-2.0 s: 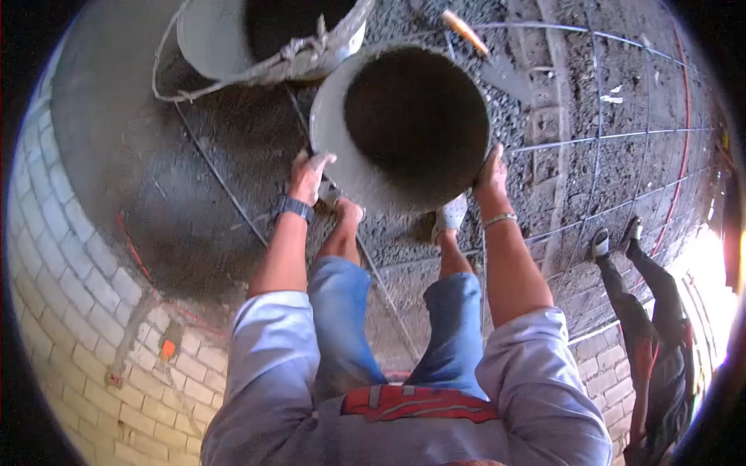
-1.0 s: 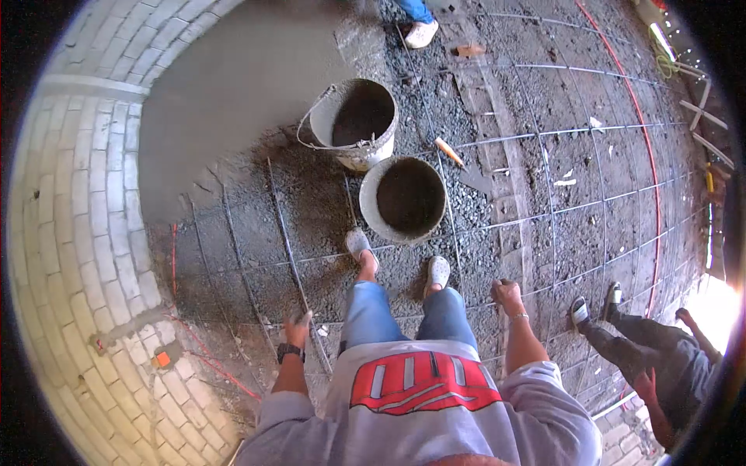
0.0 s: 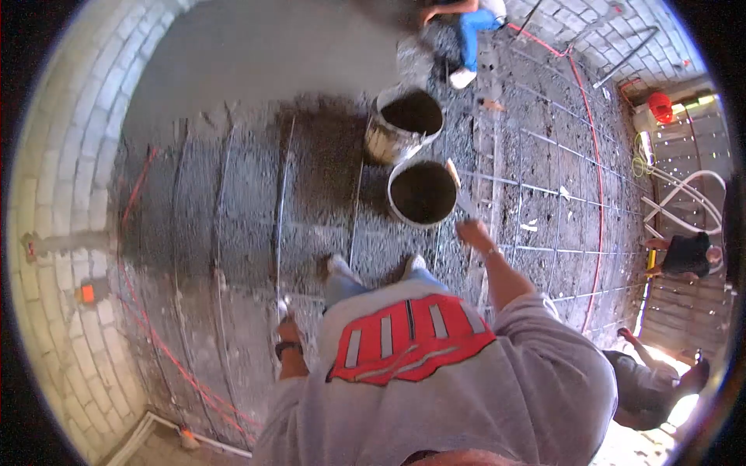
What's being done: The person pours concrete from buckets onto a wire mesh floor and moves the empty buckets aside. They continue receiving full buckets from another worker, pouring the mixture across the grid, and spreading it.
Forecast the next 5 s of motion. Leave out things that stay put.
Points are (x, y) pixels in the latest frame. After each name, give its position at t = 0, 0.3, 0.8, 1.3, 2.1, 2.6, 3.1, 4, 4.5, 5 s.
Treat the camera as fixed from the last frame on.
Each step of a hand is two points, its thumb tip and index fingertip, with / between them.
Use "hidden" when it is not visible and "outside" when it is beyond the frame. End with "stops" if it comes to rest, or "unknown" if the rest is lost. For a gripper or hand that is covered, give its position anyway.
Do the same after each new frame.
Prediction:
left hand: (294, 317)/(290, 309) (257, 314)/(257, 315) (259, 342)/(270, 345) (180, 254)/(189, 260) (188, 118)/(189, 128) (181, 132)/(180, 144) (185, 126)/(184, 137) (186, 133)/(186, 143) (184, 129)/(184, 140) (180, 129)/(180, 140)
right hand: (458, 229)/(462, 230) (407, 212)/(411, 217) (350, 185)/(357, 189) (311, 125)/(317, 131) (337, 236)/(342, 235) (292, 201)/(287, 210) (268, 189)/(266, 201) (265, 197)/(262, 207) (260, 205)/(252, 216) (259, 202)/(256, 210)

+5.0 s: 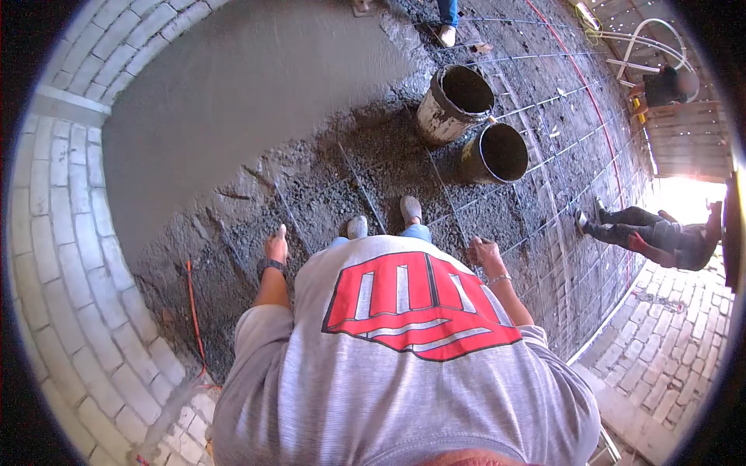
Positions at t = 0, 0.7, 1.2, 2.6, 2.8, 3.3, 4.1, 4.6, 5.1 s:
left hand: (282, 225)/(281, 236) (284, 218)/(285, 230) (284, 222)/(285, 235) (282, 221)/(280, 236) (282, 218)/(284, 233) (282, 218)/(281, 230) (279, 211)/(287, 222) (283, 122)/(345, 122) (325, 140)/(336, 133)

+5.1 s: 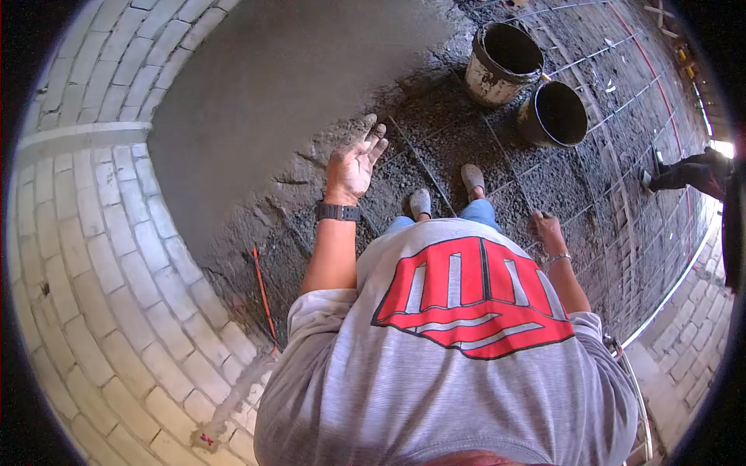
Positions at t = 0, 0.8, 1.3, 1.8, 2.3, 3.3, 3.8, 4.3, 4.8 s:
left hand: (359, 134)/(371, 123) (348, 139)/(354, 128) (336, 208)/(337, 215) (334, 208)/(337, 216) (343, 201)/(347, 212) (422, 228)/(416, 233) (426, 205)/(426, 215) (451, 198)/(448, 208) (456, 207)/(452, 212)
right hand: (535, 211)/(533, 222) (534, 207)/(535, 216) (534, 204)/(534, 214) (535, 192)/(534, 206) (559, 219)/(557, 230) (596, 216)/(596, 224) (604, 189)/(602, 200) (614, 192)/(614, 200) (618, 206)/(616, 213)

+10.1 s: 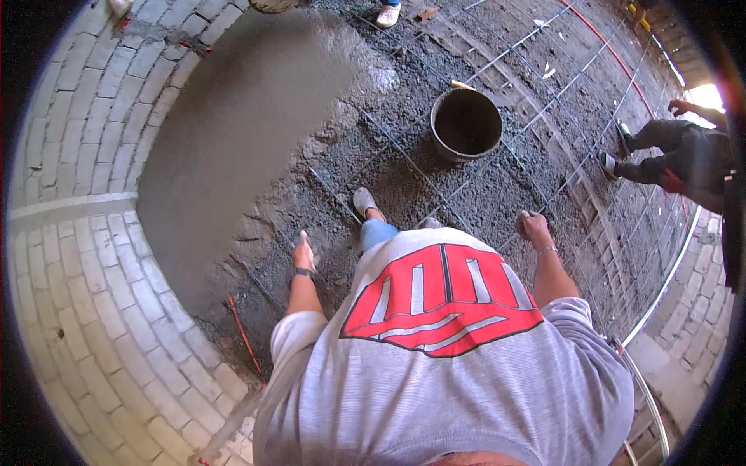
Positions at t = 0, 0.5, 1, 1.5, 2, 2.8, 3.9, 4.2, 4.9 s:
white cement-stained bucket with rope handle: (274, 5) (274, 5) (373, 64) (386, 78) (474, 118) (670, 198) hidden hidden hidden
left hand: (303, 230)/(310, 238) (277, 99)/(275, 112) (372, 38)/(366, 40) (378, 59)/(382, 69) (529, 37)/(531, 45) (713, 163)/(706, 166) (544, 185)/(531, 192) (582, 195)/(566, 191) (477, 185)/(469, 191)
right hand: (521, 211)/(521, 221) (507, 193)/(506, 205) (473, 158)/(473, 169) (480, 234)/(479, 247) (513, 312)/(505, 316) (531, 366)/(524, 364) (651, 283)/(645, 287) (637, 263)/(633, 269) (647, 239)/(643, 245)

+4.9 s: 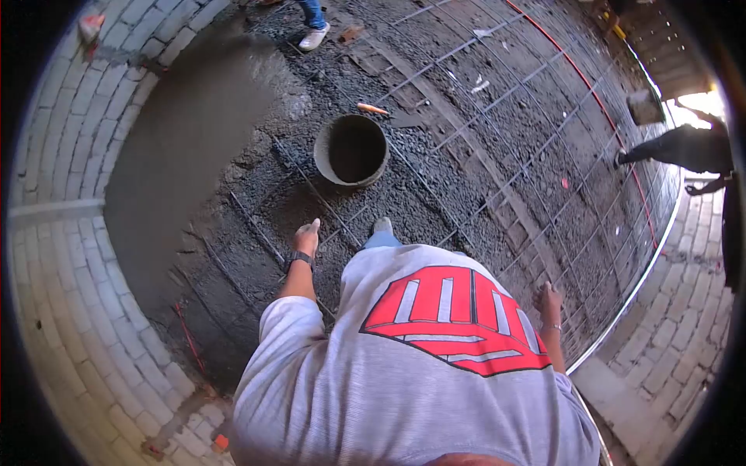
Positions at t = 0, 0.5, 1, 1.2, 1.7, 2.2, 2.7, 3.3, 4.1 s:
left hand: (316, 221)/(313, 226) (287, 232)/(293, 242) (293, 289)/(303, 299) (273, 288)/(283, 297) (262, 272)/(269, 282) (268, 277)/(273, 287) (285, 270)/(287, 280) (290, 244)/(292, 250) (284, 244)/(287, 251)
right hand: (546, 280)/(541, 286) (540, 222)/(539, 231) (504, 146)/(507, 157) (522, 180)/(526, 186) (531, 239)/(537, 239) (531, 241)/(538, 238) (505, 205)/(506, 213) (498, 218)/(501, 230) (494, 217)/(497, 225)

